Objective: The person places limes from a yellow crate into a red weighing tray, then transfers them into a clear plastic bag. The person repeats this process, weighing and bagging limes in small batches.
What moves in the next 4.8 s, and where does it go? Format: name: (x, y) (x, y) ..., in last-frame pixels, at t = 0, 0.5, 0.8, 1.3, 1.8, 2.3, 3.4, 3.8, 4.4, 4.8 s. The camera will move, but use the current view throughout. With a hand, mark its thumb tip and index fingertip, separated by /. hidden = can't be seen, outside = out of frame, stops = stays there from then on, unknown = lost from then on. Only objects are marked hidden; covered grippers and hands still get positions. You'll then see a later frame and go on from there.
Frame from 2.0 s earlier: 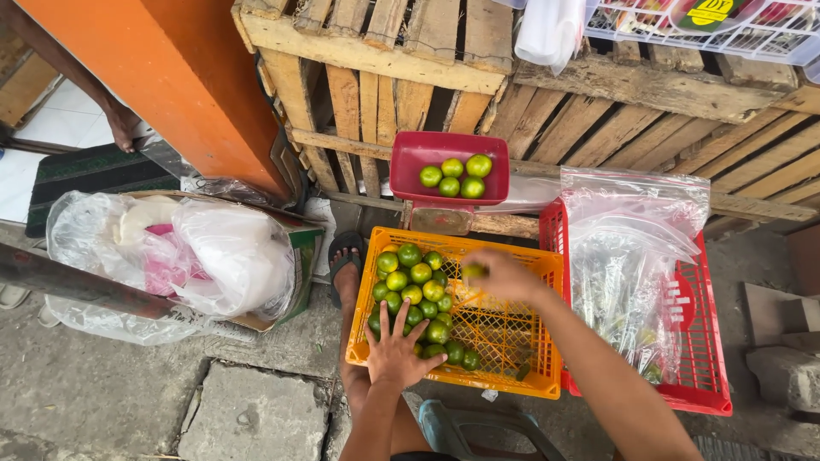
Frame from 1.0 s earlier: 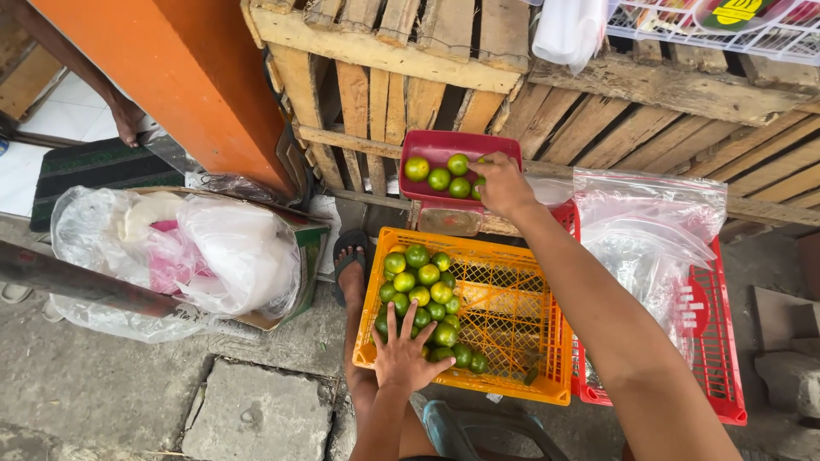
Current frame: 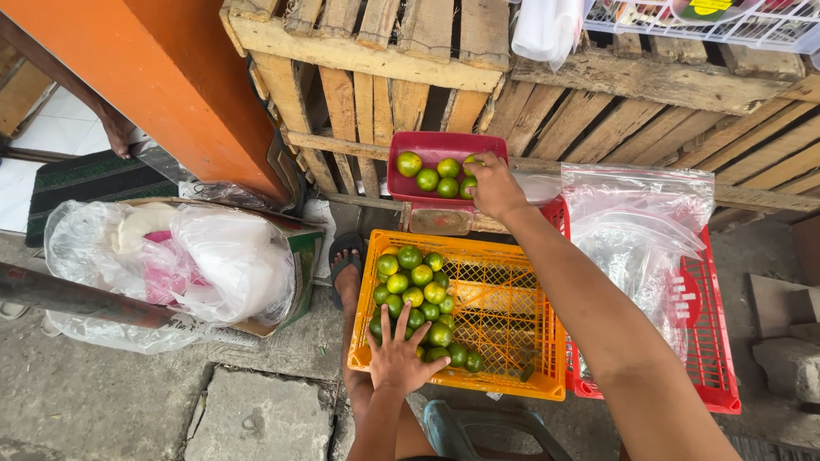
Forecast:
clear plastic bag: hidden hidden hidden hidden hidden hidden (540, 132) (612, 184) (556, 332) (596, 339)
left hand: (450, 359)/(428, 323) (450, 357)/(429, 322) (451, 354)/(429, 321) (450, 351)/(429, 320) (450, 354)/(429, 321) (451, 355)/(430, 321) (453, 355)/(431, 321) (451, 362)/(428, 325) (480, 384)/(467, 355) (568, 407)/(538, 366)
right hand: (472, 191)/(464, 165) (540, 196)/(535, 190) (499, 218)/(500, 211) (500, 207)/(499, 203) (511, 211)/(508, 208) (519, 210)/(516, 204) (563, 113)/(560, 111) (650, 255)/(695, 220) (617, 371)/(647, 352) (557, 418)/(550, 393)

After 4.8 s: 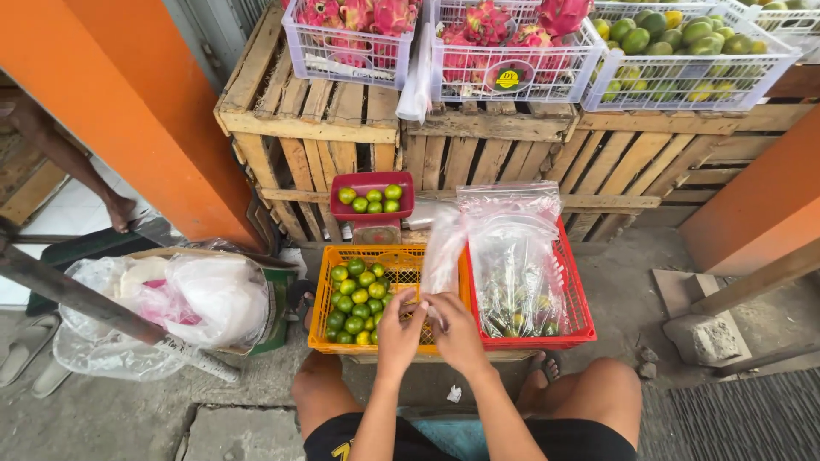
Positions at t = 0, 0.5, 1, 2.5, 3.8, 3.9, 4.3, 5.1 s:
clear plastic bag: (442, 262) (408, 274) (403, 281) (418, 279) (410, 258) (411, 256) (422, 271) (416, 264)
left hand: (427, 302)/(415, 288) (388, 291)/(386, 277) (390, 282)/(385, 282) (368, 303)/(362, 303) (338, 278)/(330, 269) (340, 281)/(332, 276) (357, 285)/(353, 288) (355, 278)/(354, 273)
right hand: (431, 321)/(418, 299) (417, 296)/(417, 276) (412, 288)/(403, 278) (478, 259)/(478, 255) (481, 244)/(480, 228) (484, 243)/(483, 235) (484, 252)/(482, 244) (481, 254)/(482, 231)

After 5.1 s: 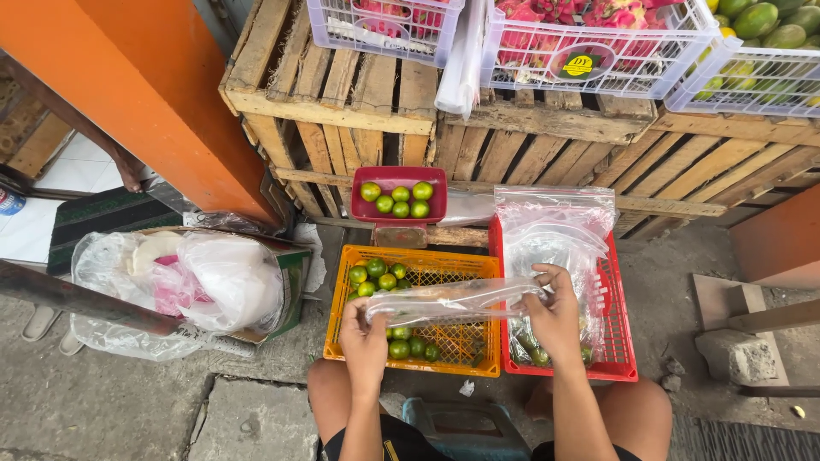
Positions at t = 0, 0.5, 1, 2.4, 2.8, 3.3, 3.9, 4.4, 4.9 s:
clear plastic bag: (451, 302) (451, 297) (454, 310) (460, 301) (461, 305) (464, 294) (478, 289) (473, 301) (461, 310)
left hand: (380, 313)/(379, 307) (370, 306)/(366, 303) (378, 314)/(373, 315) (394, 314)/(389, 318) (380, 303)/(379, 303) (382, 325)/(377, 310) (409, 325)/(392, 313) (399, 321)/(397, 314) (394, 317)/(394, 311)
right hand: (528, 296)/(532, 269) (534, 295)/(539, 277) (540, 288)/(535, 288) (530, 288)/(523, 292) (549, 288)/(539, 286) (550, 309)/(549, 277) (556, 292)/(566, 273) (556, 288)/(550, 274) (530, 302)/(529, 289)

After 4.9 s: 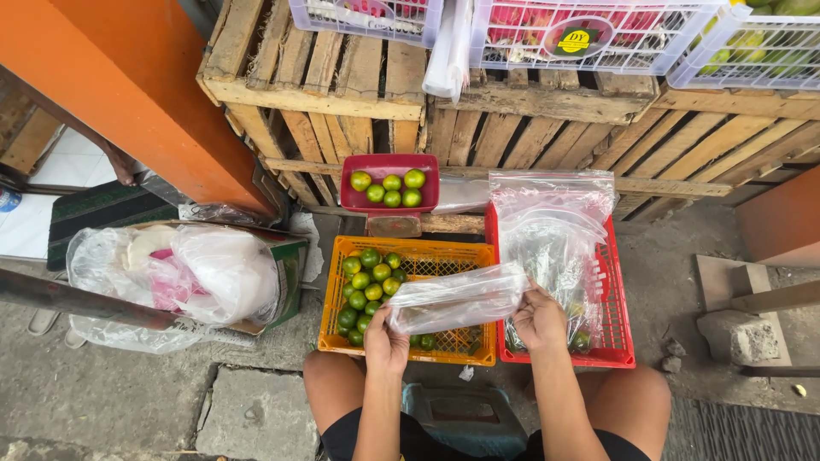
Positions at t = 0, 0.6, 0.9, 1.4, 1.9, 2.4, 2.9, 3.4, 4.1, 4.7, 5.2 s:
green lime: (411, 197) (411, 197) (411, 197) (411, 197) (411, 197) (411, 197) (411, 197) (411, 197) (407, 193) (464, 298) (456, 316)
left hand: (389, 308)/(389, 301) (377, 298)/(379, 298) (387, 320)/(380, 304) (483, 342)/(488, 323) (456, 323)/(453, 315) (469, 330)/(427, 289) (485, 341)/(474, 323) (450, 336)/(448, 327) (403, 325)/(386, 309) stops
right hand: (527, 290)/(527, 277) (533, 280)/(520, 277) (524, 300)/(524, 268) (520, 301)/(507, 275) (514, 306)/(498, 279) (466, 328)/(455, 302) (480, 319)/(442, 270) (465, 320)/(468, 316) (396, 198)/(416, 204) (457, 305)/(452, 295) (448, 347)/(438, 321)

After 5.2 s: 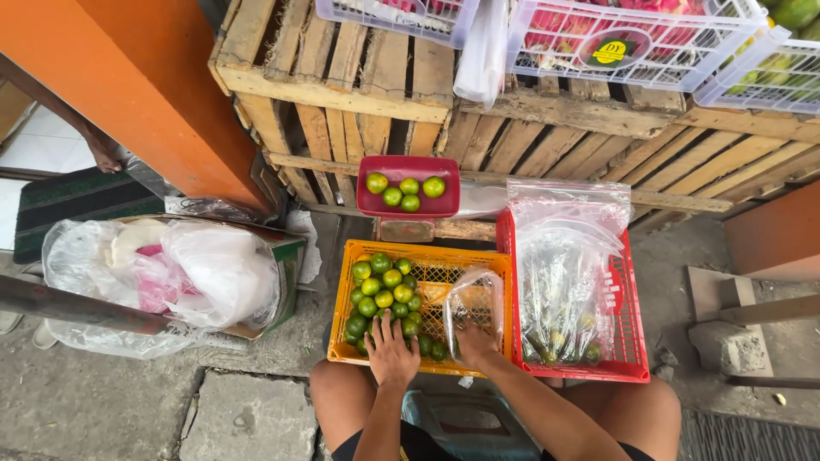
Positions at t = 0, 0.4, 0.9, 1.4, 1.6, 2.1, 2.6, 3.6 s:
large yellow-green lime: (433, 187) (433, 187) (432, 185) (457, 182) (483, 248) (478, 290) (474, 327) (474, 327)
small green lime: (410, 202) (410, 202) (410, 202) (410, 202) (410, 202) (410, 202) (410, 202) (448, 215)
right hand: (463, 359)/(451, 331) (454, 260)/(453, 264) (435, 194)/(428, 184) (448, 194)/(453, 168) (479, 255)/(472, 237) (474, 338)/(461, 319) (469, 248)/(454, 248) (438, 221)/(450, 207)

